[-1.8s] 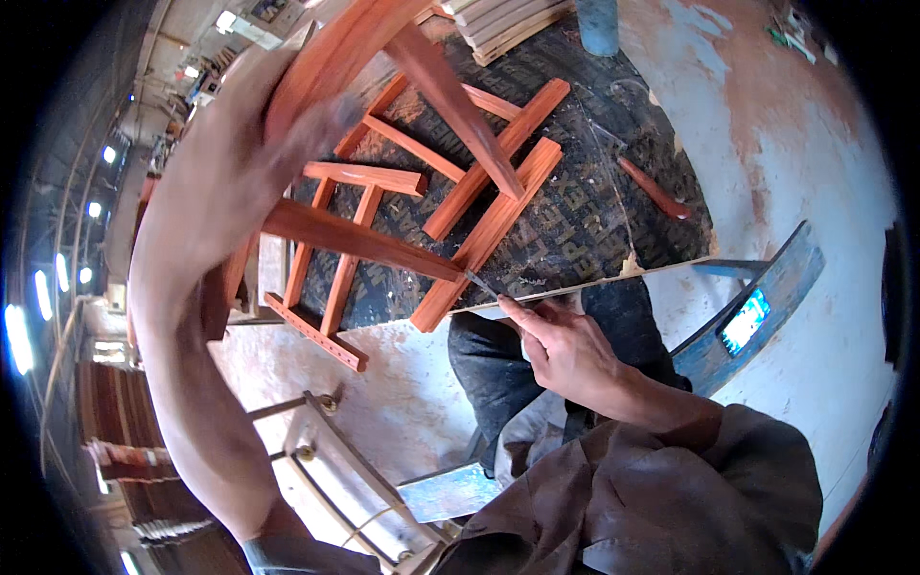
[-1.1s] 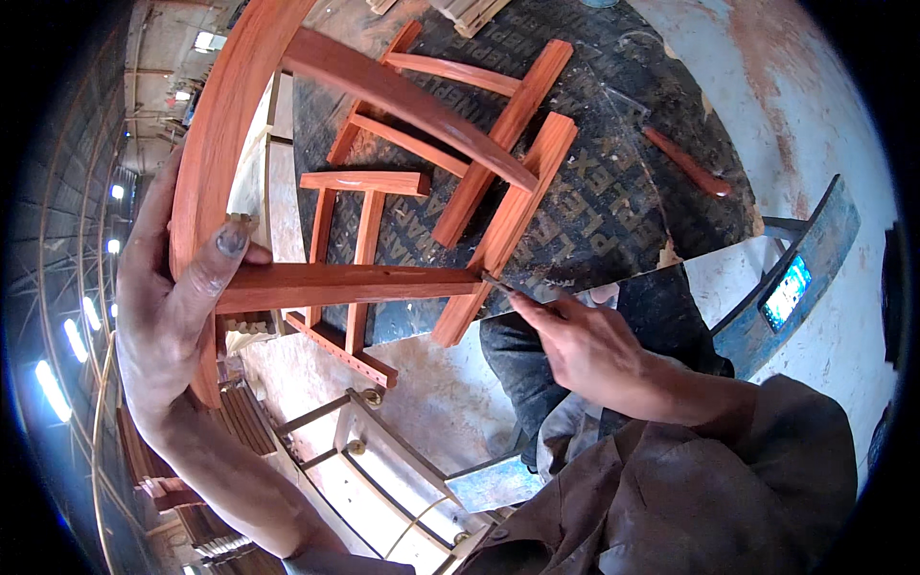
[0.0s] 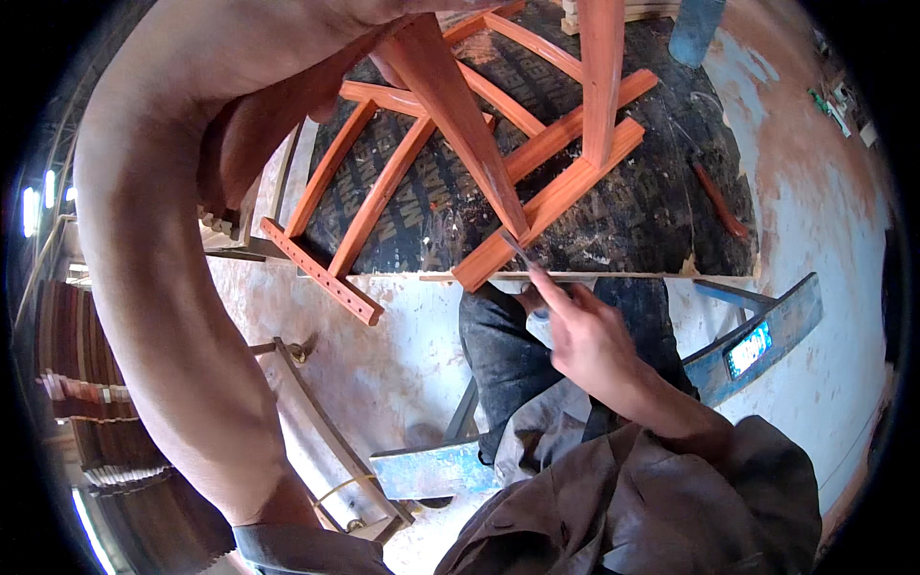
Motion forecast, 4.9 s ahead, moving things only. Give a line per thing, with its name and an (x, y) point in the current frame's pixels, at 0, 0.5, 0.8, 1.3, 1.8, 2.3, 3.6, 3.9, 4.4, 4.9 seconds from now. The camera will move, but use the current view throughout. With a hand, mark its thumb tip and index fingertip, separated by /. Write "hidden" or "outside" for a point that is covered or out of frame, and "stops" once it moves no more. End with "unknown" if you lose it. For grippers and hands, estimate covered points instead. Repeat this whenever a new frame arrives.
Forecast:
red wooden frame with two crossbars: (460, 122) (449, 120) (453, 124) (449, 124) (441, 121) (435, 123) (441, 108) (457, 119) (448, 157) (448, 144)
narrow chisel with dark brown handle: (530, 264) (533, 269) (533, 267) (535, 269) (543, 271) (543, 265) (566, 289) (662, 209) (683, 243) (683, 243)
flat blade tool with red-orange handle: (710, 190) (710, 190) (710, 190) (710, 190) (710, 190) (710, 190) (710, 190) (710, 190) (691, 178) (625, 219)
left hand: (612, 38)/outside (589, 34)/outside outside (581, 17)/outside outside outside outside (479, 2)/outside (400, 53)/outside outside
right hand: (551, 318)/(536, 263) (557, 325)/(543, 269) (560, 323)/(545, 267) (566, 320)/(544, 273) (581, 318)/(555, 276) (587, 305)/(559, 266) (597, 328)/(582, 284) (669, 231)/(671, 199) (702, 211)/(706, 179) (621, 253)/(619, 196)

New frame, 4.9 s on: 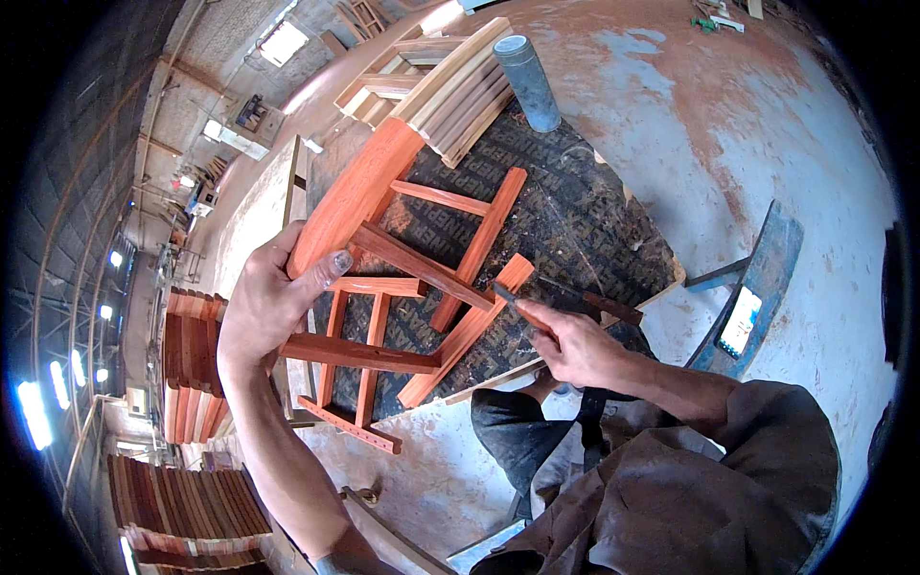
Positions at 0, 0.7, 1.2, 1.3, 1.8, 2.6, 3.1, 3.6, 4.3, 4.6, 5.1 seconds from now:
red wooden frame with two crossbars: (359, 354) (342, 351) (345, 356) (347, 352) (343, 356) (345, 364) (347, 363) (342, 362) (340, 362) (348, 361) (346, 354)
flat blade tool with red-orange handle: (529, 313) (514, 317) (509, 319) (506, 307) (521, 337) (488, 326) (484, 321) (510, 340) (452, 375) (448, 376) (467, 401)
left hand: (354, 253)/(333, 247) (351, 250)/(342, 227) (354, 254)/(346, 235) (353, 254)/(340, 235) (352, 251)/(339, 226) (361, 250)/(332, 236) (384, 236)/(337, 253) (354, 241)/(320, 272) (364, 240)/(324, 254) (373, 220)/(326, 254) (363, 228)/(312, 243)
right hand: (541, 337)/(522, 297) (541, 345)/(519, 307) (542, 346)/(515, 309) (536, 336)/(510, 296) (550, 360)/(532, 324) (531, 353)/(499, 318) (528, 341)/(497, 308) (555, 355)/(521, 324) (497, 403)/(463, 366) (497, 405)/(461, 366) (518, 427)/(483, 394)

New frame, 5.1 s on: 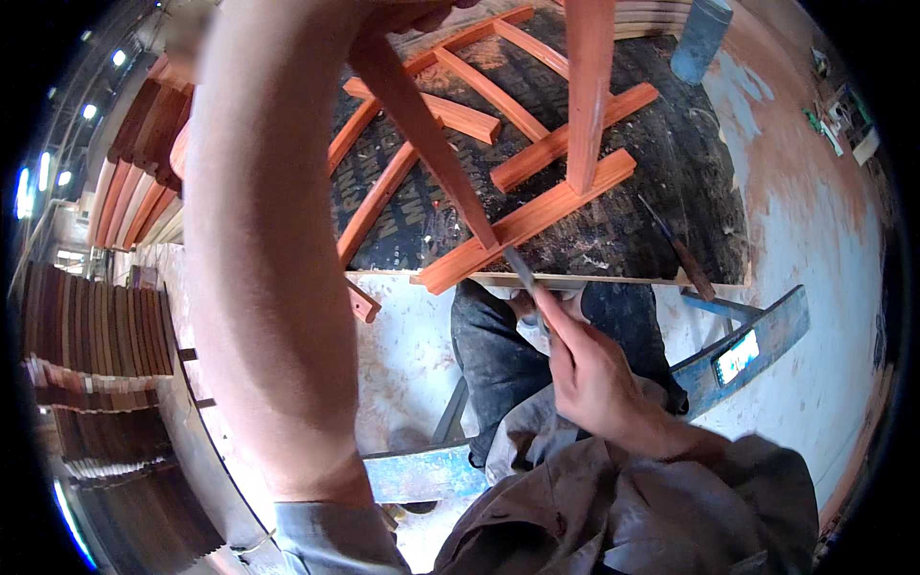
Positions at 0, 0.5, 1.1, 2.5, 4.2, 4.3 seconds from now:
red wooden frame with two crossbars: (424, 137) (434, 144) (433, 145) (441, 164) (520, 239) (526, 239)
flat blade tool with red-orange handle: (535, 290) (484, 253) (492, 274) (703, 207) (794, 253) (794, 253)
left hand: outside (649, 16)/outside outside (585, 11)/outside (488, 204)/(467, 187) (481, 206)/(462, 189)
right hand: (556, 349)/(542, 290) (506, 317)/(490, 250) (514, 335)/(499, 269) (703, 228)/(709, 192) (765, 219)/(706, 207) (755, 236)/(698, 218)

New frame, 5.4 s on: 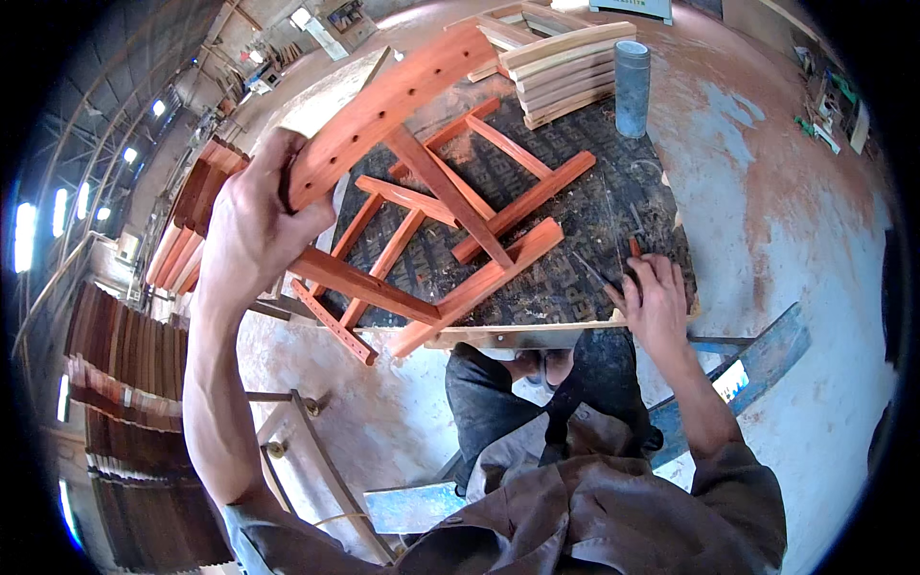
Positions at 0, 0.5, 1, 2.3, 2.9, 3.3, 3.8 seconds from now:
red wooden frame with two crossbars: (438, 194) (451, 204) (453, 206) (450, 206) (446, 207) (440, 196) (439, 182)
narrow chisel with dark brown handle: (607, 287) (607, 287) (607, 287) (556, 297) (547, 293) (542, 306) (536, 305)
flat blade tool with red-orange handle: (635, 252) (632, 251) (559, 294) (623, 243) stops
left hand: (314, 202)/(303, 164) (384, 184)/(349, 162) (387, 157)/(362, 144) (383, 151)/(340, 128) (379, 148)/(331, 126) (385, 147)/(354, 124) (459, 120)/(404, 64)
right hand: (626, 280)/(630, 256) (634, 267)/(641, 254) (568, 328)/(567, 284) (566, 331)/(556, 289) (556, 324)/(545, 287) (561, 337)/(546, 301) (556, 339)/(536, 303)

